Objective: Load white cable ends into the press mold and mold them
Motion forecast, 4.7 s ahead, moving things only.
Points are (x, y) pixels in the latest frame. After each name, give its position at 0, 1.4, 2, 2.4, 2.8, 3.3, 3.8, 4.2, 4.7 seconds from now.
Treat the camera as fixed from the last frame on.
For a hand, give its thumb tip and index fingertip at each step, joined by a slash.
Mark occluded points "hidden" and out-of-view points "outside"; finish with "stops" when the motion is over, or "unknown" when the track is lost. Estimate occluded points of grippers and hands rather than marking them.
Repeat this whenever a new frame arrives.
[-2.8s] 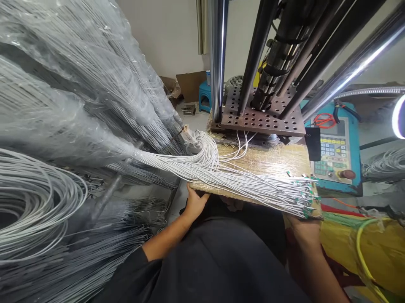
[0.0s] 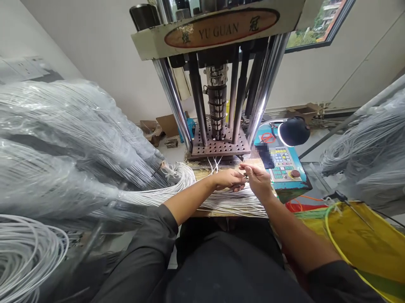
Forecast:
long metal jig bar: hidden (229, 174) (251, 180) (251, 180) (252, 180) (251, 180) (247, 179) (252, 180) (251, 180)
small bunch of white cables: (240, 179) (235, 183) (247, 192) (248, 192) (248, 193) (248, 192) (245, 191) (243, 189) (249, 191)
left hand: (251, 181)/(242, 187) (240, 183)/(239, 190) (250, 192)/(246, 198) (251, 192)/(248, 198) (249, 194)/(249, 197) (249, 192)/(247, 198) (248, 192)/(245, 198) (249, 187)/(246, 188) (245, 188)/(244, 193)
right hand: (245, 167)/(241, 165) (236, 176)/(233, 175) (262, 189)/(258, 183) (263, 189)/(257, 183) (263, 189)/(257, 184) (260, 192)/(256, 185) (256, 191)/(256, 184) (265, 195)/(264, 197) unknown

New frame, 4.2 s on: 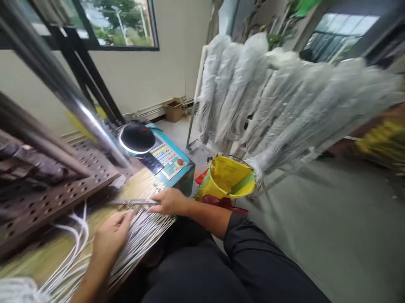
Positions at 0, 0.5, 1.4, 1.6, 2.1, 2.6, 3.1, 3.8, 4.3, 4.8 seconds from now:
small bunch of white cables: (132, 219) (136, 216) (127, 218) (127, 217) (127, 217) (120, 217) (115, 217) (125, 218) (117, 223) (118, 223)
left hand: (136, 212)/(138, 212) (134, 215)/(135, 221) (133, 215)/(139, 217) (131, 214)/(137, 218) (133, 212)/(139, 211) (126, 204)/(130, 210) (122, 202)/(124, 206) (127, 212)/(133, 213) (120, 208)/(125, 206) (120, 207)/(126, 209)

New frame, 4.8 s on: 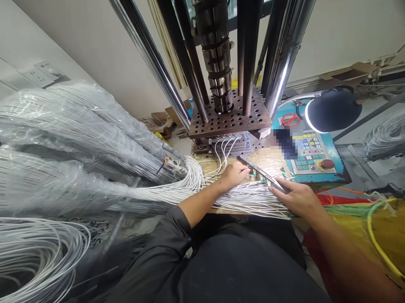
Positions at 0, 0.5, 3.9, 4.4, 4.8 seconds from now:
long metal jig bar: (233, 137) (233, 137) hidden (272, 154) (262, 156)
small bunch of white cables: (222, 156) (222, 156) (209, 143) (212, 165) (219, 165)
small bunch of white cables: (247, 181) (247, 181) (238, 179) stops
left hand: (249, 170)/(250, 173) (248, 171)/(248, 176) (231, 149)/(230, 154) (233, 169)/(234, 175) (235, 171)/(232, 179)

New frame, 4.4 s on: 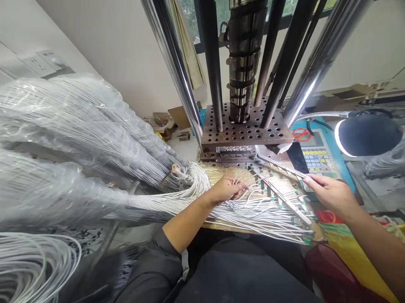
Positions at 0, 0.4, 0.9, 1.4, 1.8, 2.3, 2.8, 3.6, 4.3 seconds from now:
long metal jig bar: (284, 199) (284, 199) (284, 199) (284, 199) (284, 199) (284, 199) (284, 199) (284, 199) (270, 189)
long metal jig bar: (283, 169) (271, 170) (272, 174) (271, 174) (276, 172) (272, 170) (261, 170) (261, 172) (274, 170)
small bunch of white cables: (238, 186) (241, 186) (249, 189) (250, 190) (249, 189) (235, 177) (237, 177) (235, 177) (205, 178)
left hand: (249, 185)/(247, 191) (249, 187)/(245, 194) (252, 190)/(245, 198) (253, 192)/(243, 199) (250, 192)/(241, 200) (243, 184)/(240, 190) (244, 187)/(240, 192) (243, 188)/(240, 191) (191, 152)/(183, 152)
right hand: (306, 179)/(304, 177) (290, 174)/(289, 174) (265, 191)/(258, 184) (280, 188)/(263, 186) (285, 189)/(282, 175) (289, 176)/(281, 171) (256, 175)/(249, 168) (260, 176)/(250, 172) (282, 205)/(280, 193)

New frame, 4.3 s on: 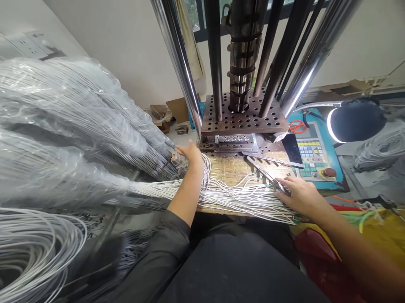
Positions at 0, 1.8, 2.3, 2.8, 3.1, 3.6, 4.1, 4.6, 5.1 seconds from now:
small bunch of white cables: (240, 183) (230, 158) (231, 158) (232, 158) (232, 159) (229, 160) (227, 161) (226, 160) (230, 158)
left hand: (191, 140)/(182, 140) (234, 135)/(231, 133) unknown

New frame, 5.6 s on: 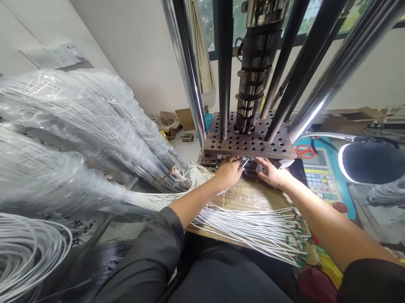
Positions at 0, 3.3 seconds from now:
small bunch of white cables: (235, 175) (227, 184)
left hand: (243, 168)/(244, 160) (192, 243)/(193, 234)

